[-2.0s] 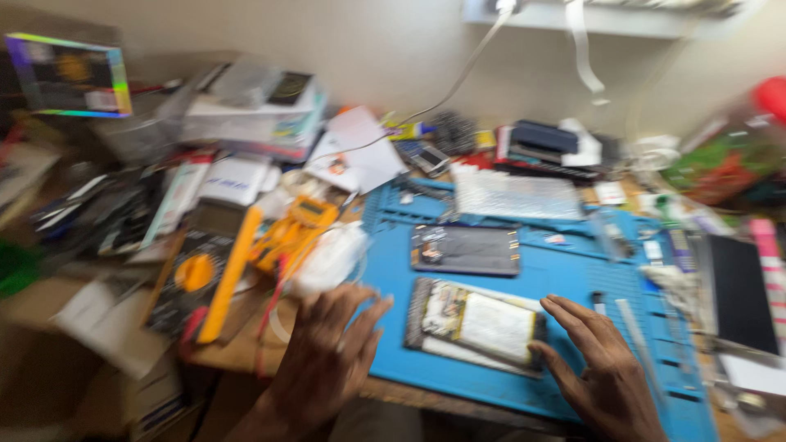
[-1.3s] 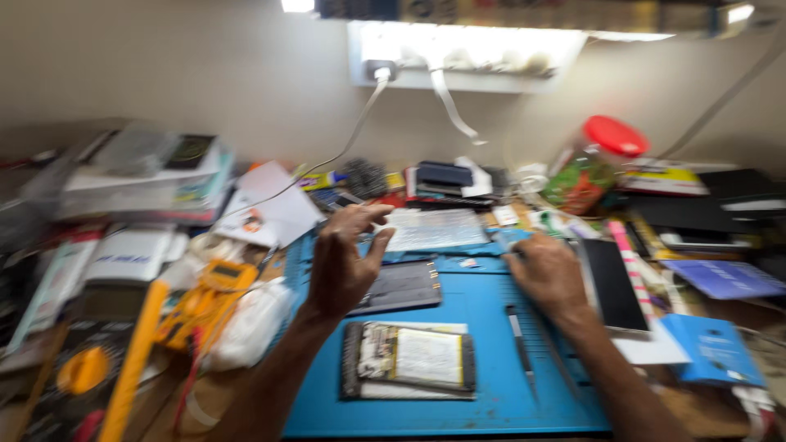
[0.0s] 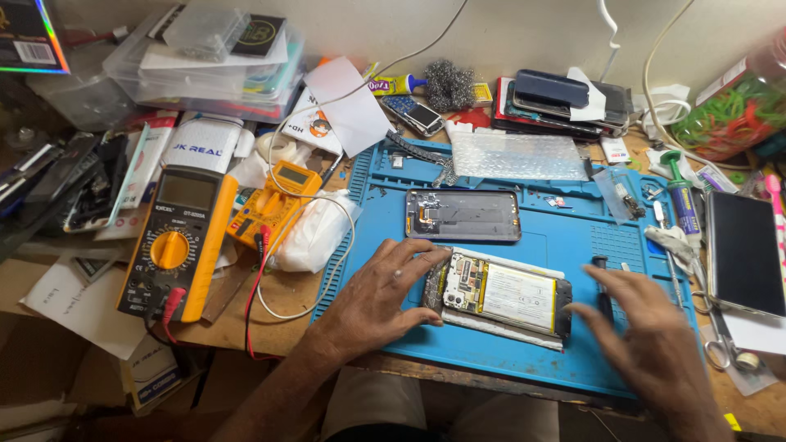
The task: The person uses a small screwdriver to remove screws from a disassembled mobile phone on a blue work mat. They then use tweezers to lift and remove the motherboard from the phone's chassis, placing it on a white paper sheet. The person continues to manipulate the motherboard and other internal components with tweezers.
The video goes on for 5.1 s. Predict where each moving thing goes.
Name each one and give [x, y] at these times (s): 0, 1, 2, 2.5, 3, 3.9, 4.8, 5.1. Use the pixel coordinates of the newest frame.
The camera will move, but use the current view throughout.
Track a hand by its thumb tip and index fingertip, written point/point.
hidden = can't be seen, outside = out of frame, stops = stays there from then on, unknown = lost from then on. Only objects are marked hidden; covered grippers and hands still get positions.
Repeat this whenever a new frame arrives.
small black screwdriver: [604, 298] [536, 287] [513, 292] [494, 295] [501, 290] [505, 288] [509, 309] [505, 303]
left hand: [437, 324]/[445, 248] [446, 318]/[456, 241] [449, 318]/[454, 241] [464, 315]/[484, 248] [494, 306]/[513, 241] [489, 304]/[513, 254] [451, 216]/[457, 177] [481, 215]/[491, 188]
right hand: [570, 318]/[586, 269] [519, 303]/[574, 259] [499, 315]/[523, 270] [495, 304]/[500, 266] [493, 308]/[505, 259] [498, 307]/[505, 261] [501, 324]/[514, 273] [496, 322]/[516, 274]

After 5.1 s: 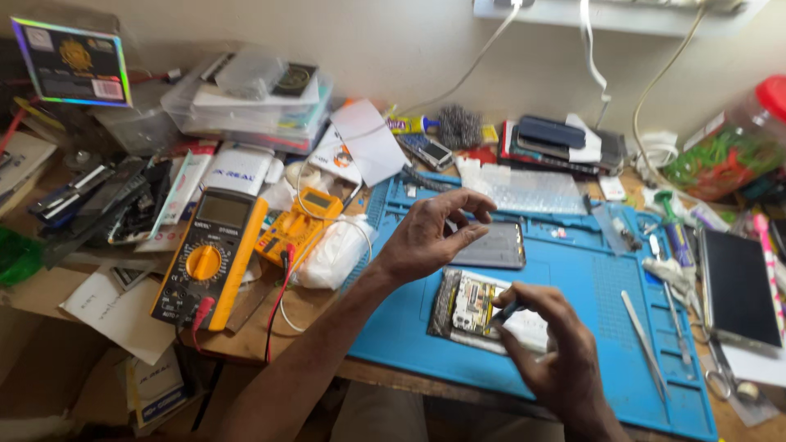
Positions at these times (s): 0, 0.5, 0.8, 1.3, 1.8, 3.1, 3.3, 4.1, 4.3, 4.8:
small black screwdriver: [505, 312] [534, 283] [520, 287] [513, 290] [504, 289] [508, 282] [500, 280] [508, 278] [512, 276] [546, 253]
left hand: [483, 234]/[492, 211] [483, 299]/[488, 286] [460, 334]/[485, 270] [456, 329]/[478, 276] [458, 329]/[483, 273] [493, 299]/[523, 241] [496, 301]/[521, 247] [496, 301]/[515, 262] [485, 294]/[501, 265] [482, 280]/[484, 264]
right hand: [497, 334]/[515, 286] [522, 309]/[564, 249] [508, 310]/[538, 261] [504, 310]/[529, 263] [490, 305]/[515, 259] [496, 299]/[506, 250] [501, 292]/[502, 246] [495, 299]/[510, 247] [502, 295]/[520, 241] [536, 263]/[586, 213]

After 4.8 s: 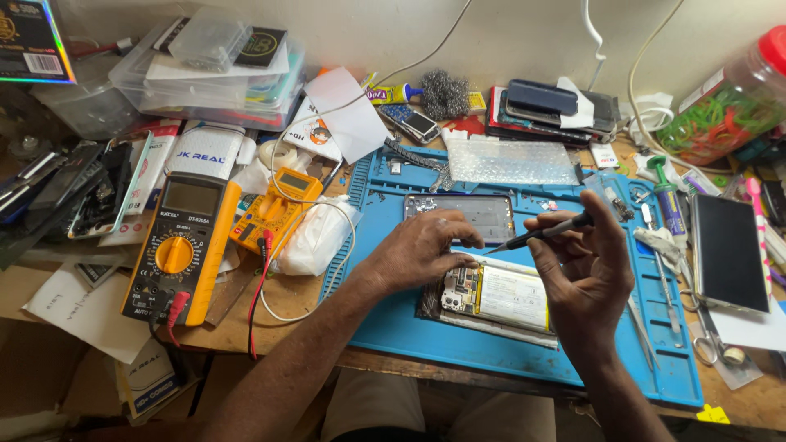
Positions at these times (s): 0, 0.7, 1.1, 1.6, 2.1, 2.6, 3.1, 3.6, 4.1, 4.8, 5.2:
small black screwdriver: [542, 233] [522, 242] [512, 239] [510, 238] [501, 239] [491, 240] [491, 235] [493, 231] [502, 226] stops
left hand: [474, 263]/[476, 245] [467, 262]/[468, 248] [460, 284]/[459, 258] [461, 284]/[459, 258] [461, 283]/[460, 258] [460, 280]/[462, 257] [460, 280]/[464, 256] [460, 278]/[464, 255] [482, 248]/[503, 207] [487, 253]/[506, 208] [499, 260]/[500, 225]
right hand: [531, 244]/[584, 190] [512, 253]/[547, 205] [501, 255]/[525, 210] [493, 254]/[519, 212] [479, 254]/[504, 218] [489, 254]/[489, 204] [487, 251]/[487, 200] [492, 244]/[495, 199] [487, 247]/[499, 194] [486, 253]/[502, 199] [485, 253]/[505, 196]

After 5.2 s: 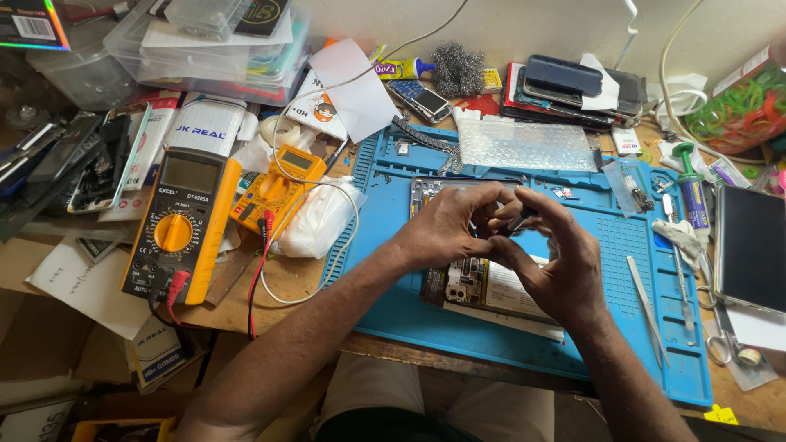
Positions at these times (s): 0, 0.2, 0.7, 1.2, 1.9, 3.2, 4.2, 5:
small black screwdriver: [513, 225] [530, 219] [558, 197] [515, 232] [494, 235] [518, 258] [480, 251] [484, 245]
left hand: [509, 255]/[512, 217] [484, 234]/[494, 219] [481, 226]/[479, 218] [451, 294]/[463, 244] [448, 301]/[461, 240] [441, 312]/[454, 274] [459, 270]/[476, 211] [483, 274]/[496, 215]
right hand: [495, 247]/[519, 187] [515, 236]/[554, 173] [541, 210]/[603, 160] [506, 243]/[535, 195] [495, 258]/[477, 197] [489, 273]/[534, 220] [469, 276]/[462, 217] [470, 269]/[480, 210]

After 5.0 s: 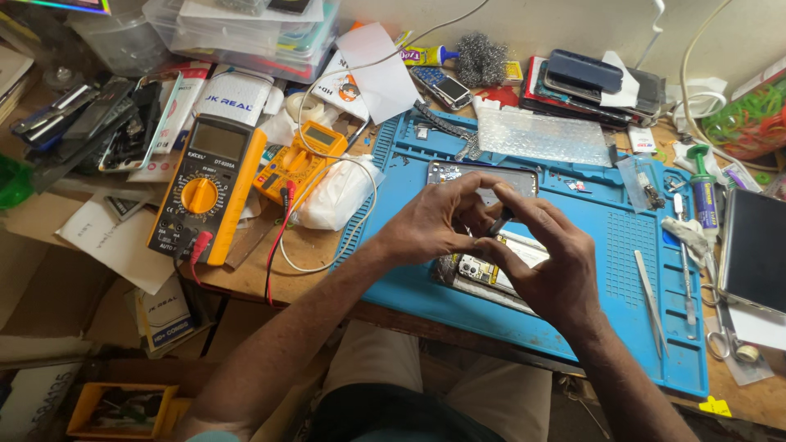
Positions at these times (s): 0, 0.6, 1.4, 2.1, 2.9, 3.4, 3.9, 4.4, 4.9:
small black screwdriver: [499, 222] [495, 225] [501, 223] [562, 207] [497, 232] [483, 230] [487, 227] [483, 228] [491, 228]
left hand: [495, 250]/[511, 196] [480, 246]/[504, 200] [464, 225]/[472, 213] [467, 207]/[478, 204] [455, 280]/[476, 210] [457, 281]/[472, 217] [476, 253]/[491, 204] [477, 251]/[503, 191] [476, 250]/[490, 200]
right hand: [484, 245]/[499, 187] [479, 249]/[494, 189] [490, 245]/[511, 186] [541, 219]/[605, 171] [480, 248]/[506, 201] [472, 249]/[475, 202] [475, 246]/[481, 196] [476, 247]/[477, 197] [480, 248]/[485, 189]

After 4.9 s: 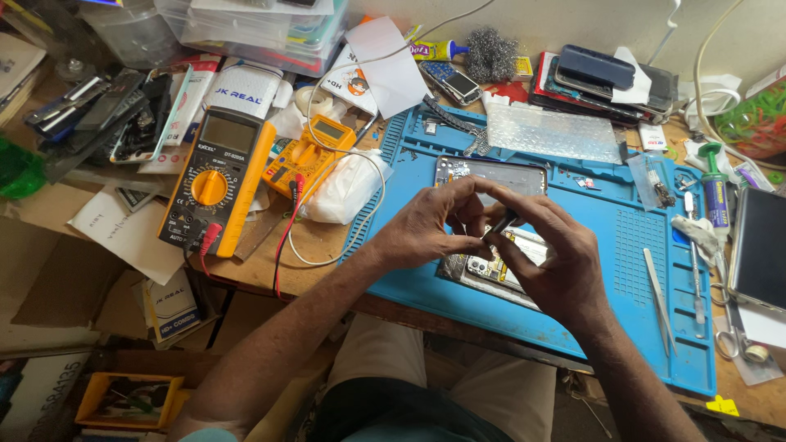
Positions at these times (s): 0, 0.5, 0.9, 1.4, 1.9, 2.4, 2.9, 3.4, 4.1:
small black screwdriver: [500, 226] [502, 224] [502, 226] [531, 216] [549, 217] [522, 218] [509, 215] [509, 204] [504, 207]
left hand: [484, 248]/[499, 197] [482, 241]/[504, 193] [483, 258]/[499, 205] [472, 250]/[478, 236] [474, 233]/[488, 195] [468, 281]/[489, 210] [469, 281]/[487, 206] [491, 233]/[512, 184] [491, 232]/[511, 184]
right hand: [488, 246]/[495, 186] [487, 249]/[504, 183] [490, 250]/[509, 181] [516, 233]/[567, 161] [532, 229]/[585, 175] [507, 233]/[540, 181] [492, 231]/[508, 178] [495, 225]/[507, 167] [492, 229]/[509, 174]

